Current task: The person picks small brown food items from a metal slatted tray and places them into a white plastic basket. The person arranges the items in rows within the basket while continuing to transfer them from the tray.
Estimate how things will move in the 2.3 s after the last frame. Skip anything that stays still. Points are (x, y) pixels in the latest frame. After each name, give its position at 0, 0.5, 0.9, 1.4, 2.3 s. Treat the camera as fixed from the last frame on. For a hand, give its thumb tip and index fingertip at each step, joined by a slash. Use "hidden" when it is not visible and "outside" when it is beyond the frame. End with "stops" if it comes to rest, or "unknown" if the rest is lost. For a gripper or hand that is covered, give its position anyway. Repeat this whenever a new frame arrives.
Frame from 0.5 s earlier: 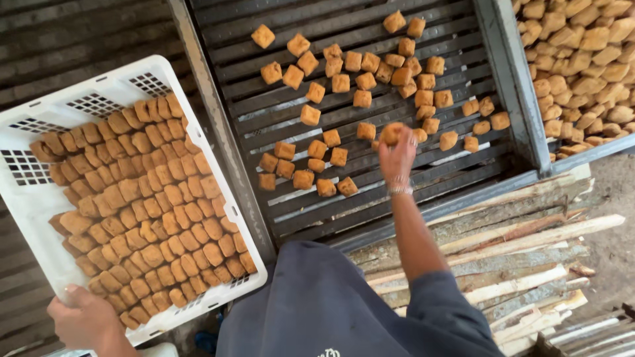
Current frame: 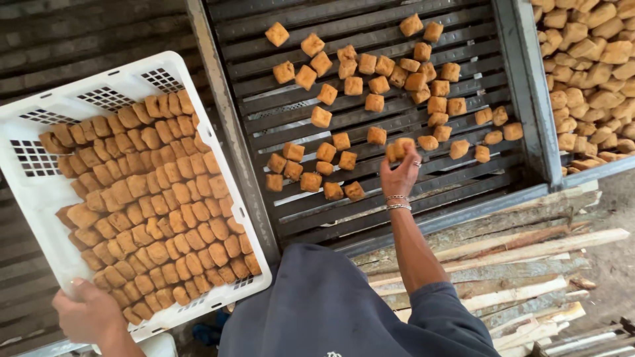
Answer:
white plastic basket with rows of fried tofu: (136, 198) (136, 200) (142, 207) (153, 217) (153, 217)
handful of brown fried tofu cubes: (400, 150) (370, 142) (363, 146) (358, 132) (155, 149)
left hand: (80, 284)/(74, 291) (83, 284)/(75, 292) (80, 285)/(69, 291) (93, 258)/(74, 255) (110, 152)/(121, 157)
right hand: (383, 154)/(404, 140) (352, 151)/(379, 134) (344, 152)/(370, 135) (345, 148)/(363, 128) (190, 158)/(167, 156)

